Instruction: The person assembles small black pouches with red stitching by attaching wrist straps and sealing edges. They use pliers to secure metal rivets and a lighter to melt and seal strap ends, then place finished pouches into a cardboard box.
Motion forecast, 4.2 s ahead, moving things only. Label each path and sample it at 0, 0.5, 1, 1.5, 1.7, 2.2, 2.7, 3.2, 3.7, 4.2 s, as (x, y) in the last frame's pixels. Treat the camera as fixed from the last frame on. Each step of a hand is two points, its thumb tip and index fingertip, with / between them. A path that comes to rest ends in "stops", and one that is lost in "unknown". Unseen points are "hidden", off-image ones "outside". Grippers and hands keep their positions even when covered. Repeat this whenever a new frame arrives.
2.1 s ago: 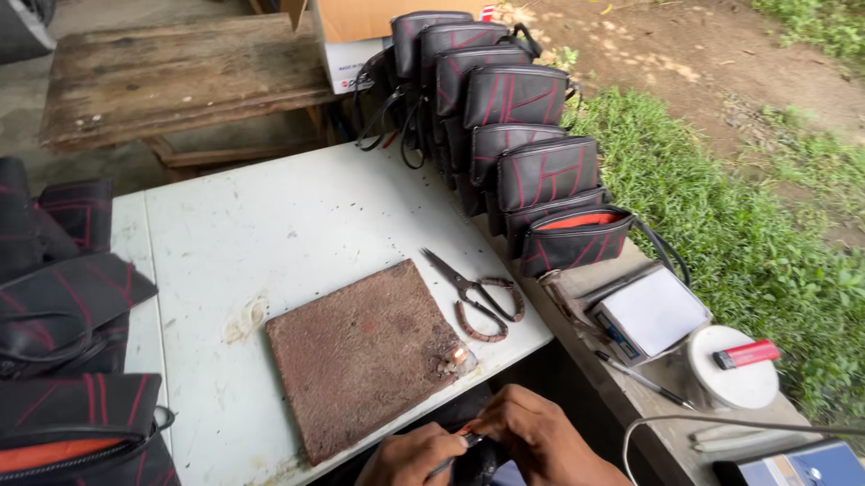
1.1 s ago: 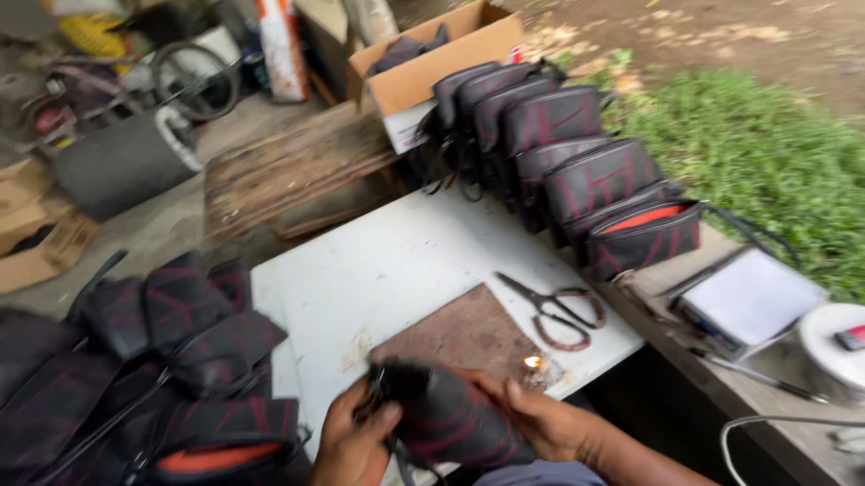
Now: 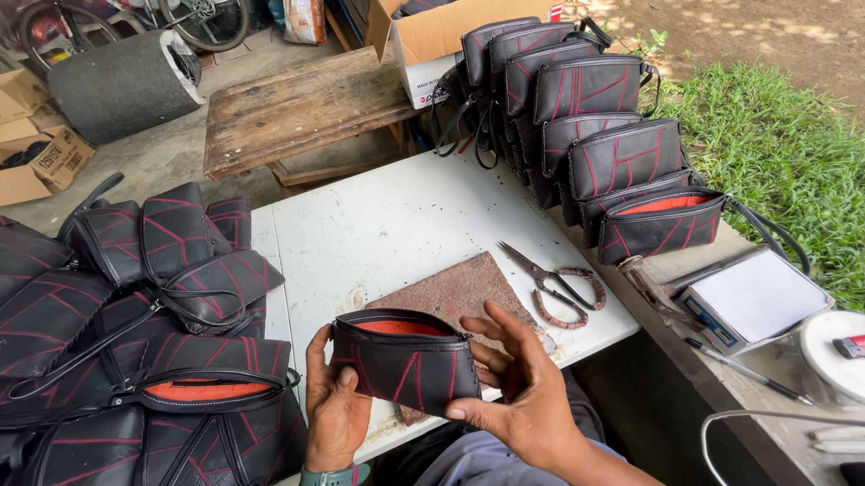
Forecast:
black pouch with red stitching: (406, 362) (425, 328) (405, 169) (620, 29) (627, 78) (615, 89) stops
black pouch with red stitching: (214, 374) (214, 374) (214, 374) (214, 374) (214, 374) (214, 374) (214, 374) (188, 370) (312, 256) (360, 254)
left hand: (349, 367)/(329, 322) (381, 328)/(341, 292) (399, 207)/(378, 166) (570, 74)/(560, 66) (596, 109)/(583, 103) (559, 163)/(538, 149) (268, 341)/(247, 333) outside outside outside
right hand: (457, 410)/(494, 306) (467, 350)/(480, 288) (445, 185)/(455, 121) (695, 53)/(724, 8) (693, 84)/(706, 55) (695, 114)/(723, 62) (518, 235)/(530, 197) (243, 395)/(228, 330) (346, 265)/(329, 235) (356, 258)/(365, 223)

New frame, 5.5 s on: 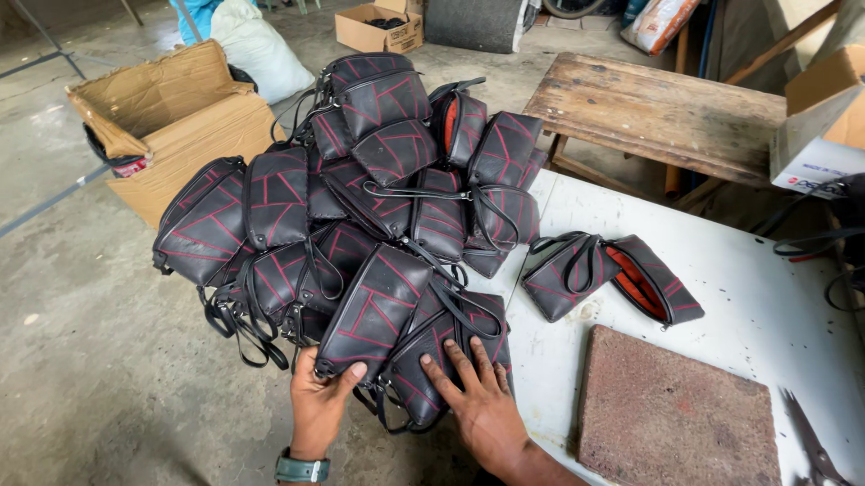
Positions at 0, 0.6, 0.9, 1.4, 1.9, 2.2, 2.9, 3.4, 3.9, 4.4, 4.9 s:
black pouch with red stitching: (653, 279) (653, 279) (653, 279) (653, 279) (645, 270) (642, 279) (754, 308) (723, 362) (721, 365) (698, 358) (686, 354)
black pouch with red stitching: (374, 308) (488, 275) (539, 264) (573, 252) stops
pair of black pouches with red stitching: (446, 351) (565, 333) (592, 332) (592, 319) stops
left hand: (360, 366)/(342, 349) (476, 329)/(456, 311) (525, 313)/(491, 277) (572, 257)/(545, 234) (669, 263)/(629, 223) (671, 279)/(648, 247) (773, 340)/(790, 324) (739, 383)/(750, 329) (748, 387)/(730, 368) (722, 384)/(702, 376) (707, 384)/(691, 377)
right hand: (465, 404)/(427, 358) (575, 378)/(539, 338) (597, 401)/(580, 343) (591, 417)/(589, 336) outside/(698, 485) outside outside outside outside outside outside

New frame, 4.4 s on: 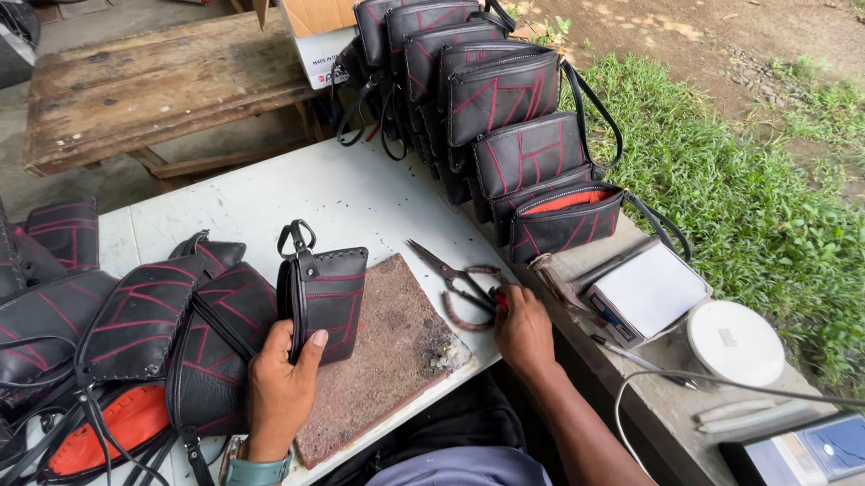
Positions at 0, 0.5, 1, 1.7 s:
red lighter: (501, 305) (500, 292) (499, 280) (499, 280)
left hand: (322, 332)/(312, 335) (317, 340)/(309, 342) (315, 344)/(309, 345) (304, 364)/(289, 372)
right hand: (500, 306)/(502, 288) (506, 290)/(497, 259) (478, 329)/(473, 311) (478, 329)/(476, 304)

